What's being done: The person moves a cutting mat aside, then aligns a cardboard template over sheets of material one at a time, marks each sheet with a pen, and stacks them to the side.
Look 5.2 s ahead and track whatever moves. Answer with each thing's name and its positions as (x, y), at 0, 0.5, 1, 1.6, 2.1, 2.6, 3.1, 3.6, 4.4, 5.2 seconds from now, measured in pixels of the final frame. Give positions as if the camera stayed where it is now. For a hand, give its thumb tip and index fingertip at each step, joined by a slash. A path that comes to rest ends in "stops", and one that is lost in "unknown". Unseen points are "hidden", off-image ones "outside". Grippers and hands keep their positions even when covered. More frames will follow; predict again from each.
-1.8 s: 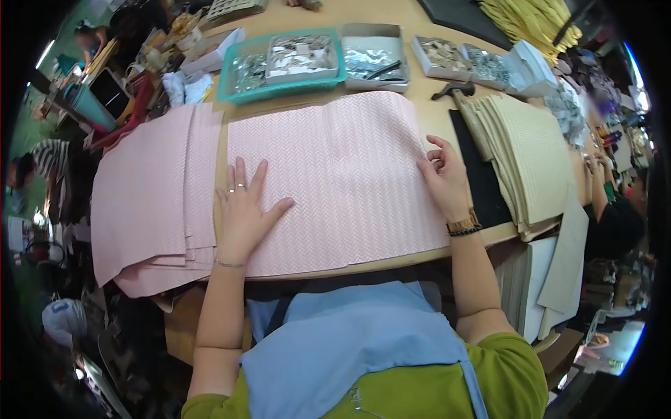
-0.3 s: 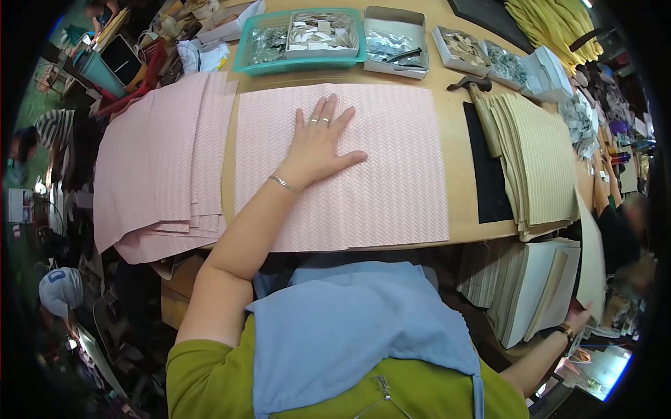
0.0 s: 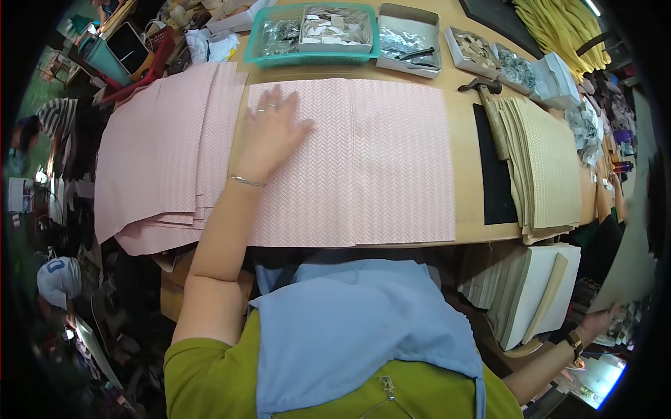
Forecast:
cardboard template with handwriting: (635, 225) (379, 166) (348, 158) (357, 157) (355, 158) (347, 159) (351, 157) (353, 158) (349, 162) (353, 155)
left hand: (310, 124)/(292, 95) (265, 114)/(256, 98) (270, 116)/(252, 97) (269, 116)/(252, 96) (266, 117)/(251, 96) (269, 117)/(252, 97) (270, 114)/(251, 95) (325, 116)/(319, 75) (325, 120)/(321, 77) (152, 250)/(153, 249)
right hand: (616, 301)/(617, 293) (475, 186)/(479, 163) (441, 170)/(449, 148) (418, 130)/(433, 104) (418, 132)/(433, 105) (418, 131)/(429, 103) (418, 133)/(431, 106) (417, 132)/(430, 105) (418, 130)/(430, 105) (436, 115)/(439, 102)

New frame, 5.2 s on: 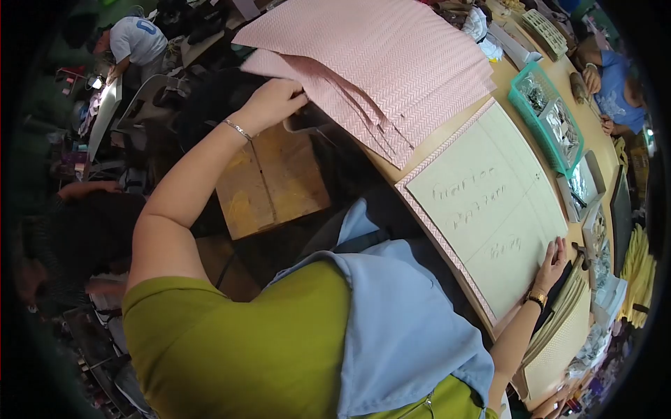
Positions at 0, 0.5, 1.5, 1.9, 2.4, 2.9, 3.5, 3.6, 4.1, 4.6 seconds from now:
blue pen: hidden hidden (564, 194) (562, 189) (558, 182) (557, 185) (516, 229) (455, 241) (446, 240) (508, 326)
left hand: (302, 100)/(299, 100) (318, 114)/(303, 110) (494, 203)/(517, 166) (491, 202)/(513, 165) (492, 203)/(512, 164) (493, 203)/(510, 163) (493, 202)/(511, 164) (492, 203)/(511, 165) stops
right hand: (553, 244)/(558, 238) (552, 245)/(557, 239) (560, 183)/(557, 181) (553, 181)/(553, 183) (552, 178)/(551, 180) (555, 181)/(554, 183) (496, 217)/(499, 211) (441, 230)/(445, 226) (436, 232)/(437, 228) (500, 317)/(501, 317)

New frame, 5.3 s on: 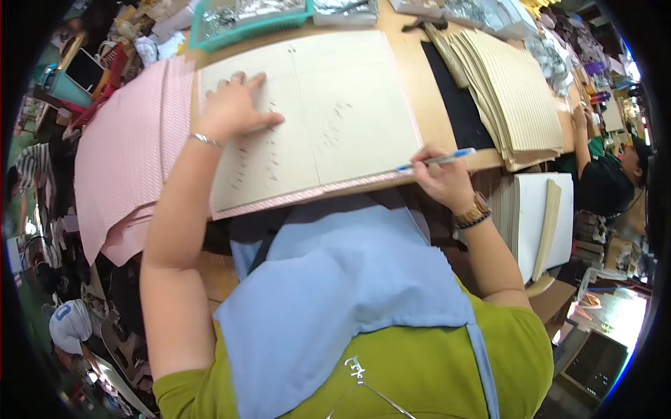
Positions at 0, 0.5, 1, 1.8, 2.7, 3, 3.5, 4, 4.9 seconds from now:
cardboard template with handwriting: (306, 117) (303, 116) (298, 131) (124, 105) (126, 99) (153, 87) (351, 56) (508, 22) (430, 63)
blue pen: (435, 160) (423, 143) (438, 146) (409, 113) (574, 97) (534, 105) (513, 134) (572, 140) (555, 143)
pink woven-texture sheet: (302, 119) (302, 119) (302, 119) (302, 119) (506, 98) (494, 93) (473, 74) stops
pink woven-texture sheet: (121, 152) (121, 152) (121, 152) (121, 152) (121, 152) (121, 152) (121, 152) (99, 172) (291, 122)
left hand: (276, 120)/(258, 76) (243, 140)/(211, 113) (194, 132)/(196, 119) (93, 193)/(100, 171) (95, 192)/(104, 172) (93, 194)/(103, 171) (161, 121)/(130, 118) (121, 158)/(112, 161) (263, 122)/(248, 93)
right hand: (417, 165)/(417, 163) (404, 152)/(412, 130) (417, 148)/(423, 133) (390, 119)/(402, 97) (559, 88)/(571, 89) (521, 96)/(531, 91) (483, 103)/(479, 89) (571, 110)/(565, 97) (535, 113)/(525, 100)

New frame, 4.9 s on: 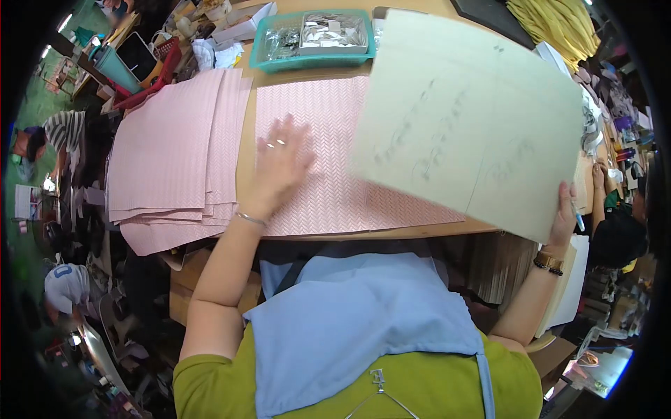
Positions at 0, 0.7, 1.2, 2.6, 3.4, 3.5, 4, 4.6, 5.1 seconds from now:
cardboard template with handwriting: (477, 124) (363, 154) (362, 154) (357, 156) (364, 156) stops
blue pen: (577, 215) (469, 172) (466, 174) (453, 120) (441, 89) (407, 79) (381, 71) stops
pink woven-texture sheet: (341, 162) (362, 159) stops
left hand: (315, 158)/(304, 126) (284, 141)/(263, 113) (284, 142)/(261, 114) (283, 142)/(262, 112) (322, 144)/(304, 109) stops
right hand: (563, 184)/(557, 170) (448, 165)/(461, 142) (443, 167)/(457, 146) (430, 124)/(441, 101) (434, 75)/(420, 72) (395, 73)/(386, 72) (365, 80)/(370, 79) (363, 79)/(367, 80) (367, 77)/(373, 78)

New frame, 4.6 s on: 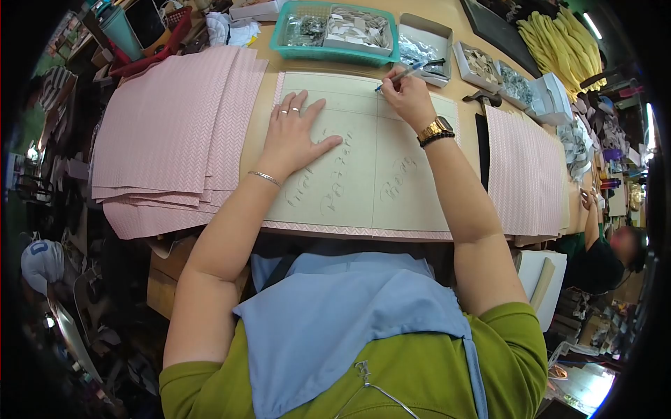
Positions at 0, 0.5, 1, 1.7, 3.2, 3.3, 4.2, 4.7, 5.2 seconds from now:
cardboard template with handwriting: (372, 153) (372, 153) (372, 153) (372, 153) (372, 153) (372, 153) (356, 163) (289, 82) (307, 92)
blue pen: (401, 75) (405, 76) (409, 75) (321, 223) (455, 235) (455, 235) (463, 207) (468, 186) (562, 198)
pink woven-texture sheet: (370, 156) (370, 156) (370, 156) (370, 156) (370, 156) (370, 156) (370, 156) (394, 177) (525, 176)
left hand: (338, 140)/(319, 101) (338, 140)/(320, 101) (336, 140)/(319, 100) (337, 141)/(320, 100) (335, 139)/(323, 101) (335, 139)/(324, 101) (267, 111)/(269, 107) (157, 109)/(186, 95) (179, 104)/(209, 94)
right hand: (385, 82)/(387, 83) (389, 80)/(393, 82) (389, 80)/(391, 83) (303, 229)/(296, 225) (441, 237)/(441, 234) (438, 236)/(439, 234) (449, 206)/(459, 194) (462, 186)/(465, 184) (553, 189)/(562, 188)

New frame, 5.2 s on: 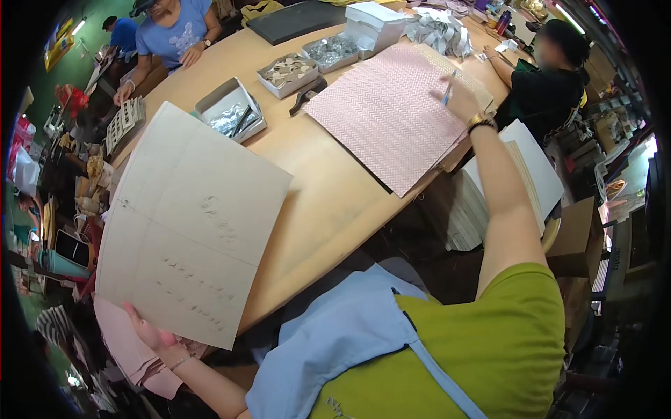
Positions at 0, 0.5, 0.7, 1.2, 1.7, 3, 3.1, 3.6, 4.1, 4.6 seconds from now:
cardboard template with handwriting: (187, 225) (196, 205) (197, 184) (239, 166) (266, 197) (326, 116) (304, 169) (265, 226) stops
blue pen: (449, 89) (464, 90) (465, 85) (467, 86) (405, 150) (472, 120) (441, 138) (338, 181) (343, 180) (314, 160)
pink woven-texture sheet: (390, 115) (393, 112) (395, 116) (402, 116) (343, 124) stops
pink woven-texture sheet: (124, 340) (124, 340) (124, 340) (124, 340) (124, 340) (261, 243) (265, 230) stops
left hand: (123, 301)/(134, 281) (116, 286)/(130, 258) (106, 275)/(122, 246) (133, 234)/(154, 206) (153, 245)/(159, 232) (223, 244)/(199, 226) (200, 245)/(183, 229) (194, 255)/(174, 242) stops
right hand: (431, 92)/(441, 82) (455, 80)/(457, 80) (454, 80)/(461, 79) (453, 83)/(463, 82) (373, 148)/(367, 141) (431, 103)/(415, 103) (404, 126)/(394, 127) (317, 187)/(318, 160) (321, 189)/(323, 164) (296, 177)/(294, 153)

